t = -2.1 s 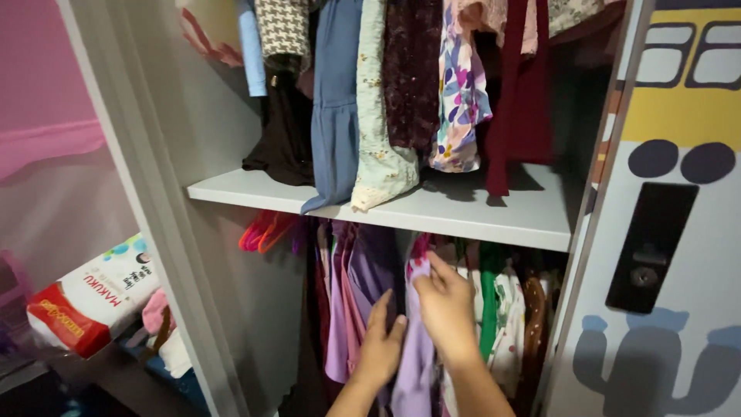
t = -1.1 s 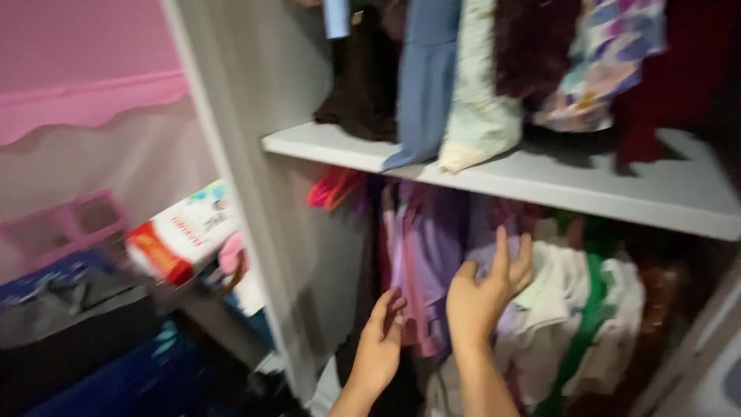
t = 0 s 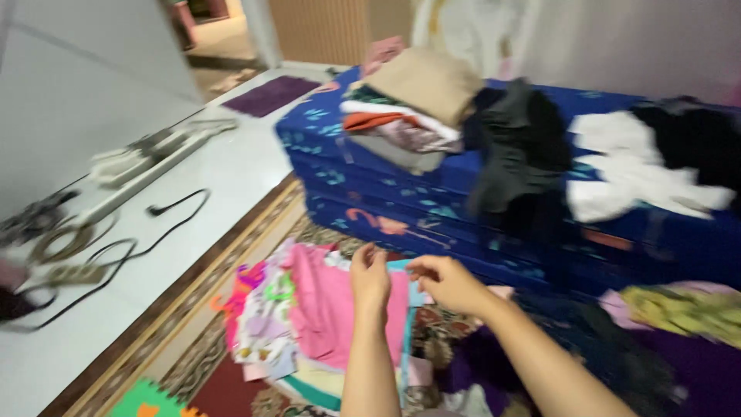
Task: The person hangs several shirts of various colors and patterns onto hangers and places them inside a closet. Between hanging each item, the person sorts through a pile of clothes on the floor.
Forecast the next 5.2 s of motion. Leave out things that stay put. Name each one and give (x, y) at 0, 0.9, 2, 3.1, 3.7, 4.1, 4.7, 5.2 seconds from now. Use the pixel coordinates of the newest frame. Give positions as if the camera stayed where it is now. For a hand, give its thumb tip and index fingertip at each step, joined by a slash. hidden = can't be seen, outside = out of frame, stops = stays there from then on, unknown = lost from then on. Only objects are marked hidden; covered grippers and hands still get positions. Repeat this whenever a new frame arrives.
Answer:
bright pink shirt on green hanger: (333, 310) (343, 306) (723, 309) outside hidden hidden hidden hidden
left hand: (383, 253)/(375, 243) (304, 309)/(302, 298) (627, 246)/(622, 218) outside outside unknown
right hand: (420, 281)/(406, 271) (360, 305)/(348, 301) outside outside unknown

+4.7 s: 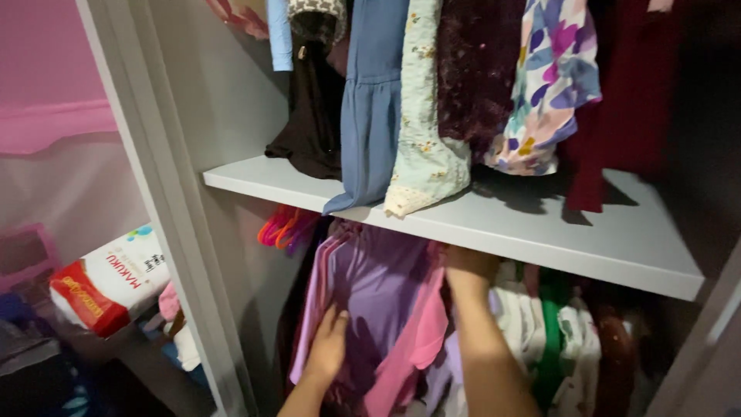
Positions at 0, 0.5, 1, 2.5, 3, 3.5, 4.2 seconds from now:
bright pink shirt on green hanger: (417, 342) (438, 326) (398, 362) stops
left hand: (341, 312)/(334, 302) (350, 369)/(344, 335) outside unknown
right hand: (453, 236)/(462, 227) (449, 269)/(457, 248) outside unknown

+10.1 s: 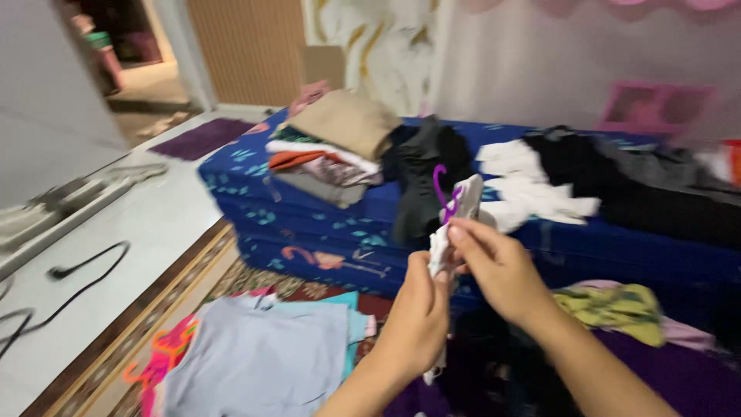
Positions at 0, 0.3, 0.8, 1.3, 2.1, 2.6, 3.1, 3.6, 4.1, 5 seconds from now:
white shirt with yellow, red and green print on purple hanger: (449, 249) (668, 270) outside outside hidden hidden hidden hidden hidden hidden
left hand: (441, 272)/(439, 264) (648, 296)/(618, 277) outside outside unknown
right hand: (459, 235)/(446, 228) (635, 236)/(617, 227) outside outside unknown

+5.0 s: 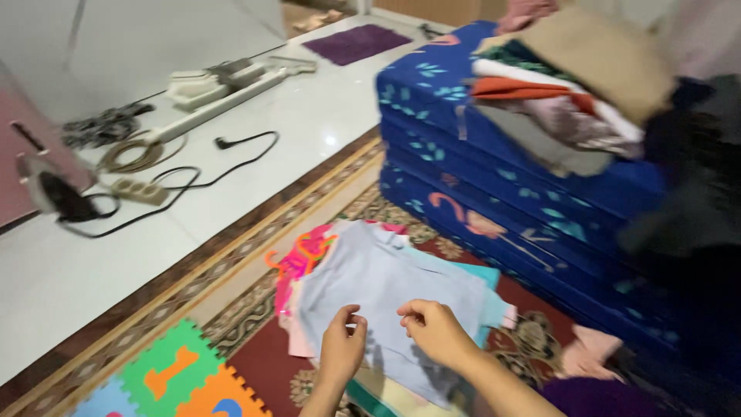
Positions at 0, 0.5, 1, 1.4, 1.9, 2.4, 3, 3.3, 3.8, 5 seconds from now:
light blue bear T-shirt on orange hanger: (388, 301) (393, 294) (398, 296) (416, 303) (588, 295) outside hidden hidden hidden hidden
left hand: (363, 321)/(359, 309) (309, 307)/(303, 293) (333, 301)/(320, 293) (368, 283)/(361, 271) (609, 378)/(610, 344) unknown
right hand: (408, 320)/(400, 314) (381, 317)/(372, 314) (403, 315)/(395, 311) (434, 306)/(427, 296) (634, 278)/(638, 253) unknown

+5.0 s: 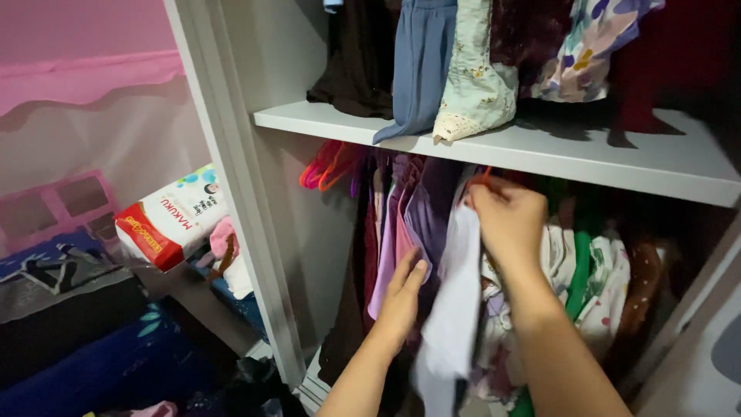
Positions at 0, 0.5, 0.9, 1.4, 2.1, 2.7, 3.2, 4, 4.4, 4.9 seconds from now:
light blue bear T-shirt on orange hanger: (454, 301) (453, 273) (461, 261) (483, 253) (483, 253) hidden hidden hidden hidden hidden
left hand: (422, 264)/(417, 248) (432, 258)/(435, 243) (441, 308)/(441, 301) (365, 325)/(369, 314) (171, 390)/(192, 364) outside unknown
right hand: (476, 187)/(473, 183) (465, 161)/(469, 158) (470, 172)/(479, 161) (445, 255)/(451, 232) (243, 357)/(228, 319) outside unknown

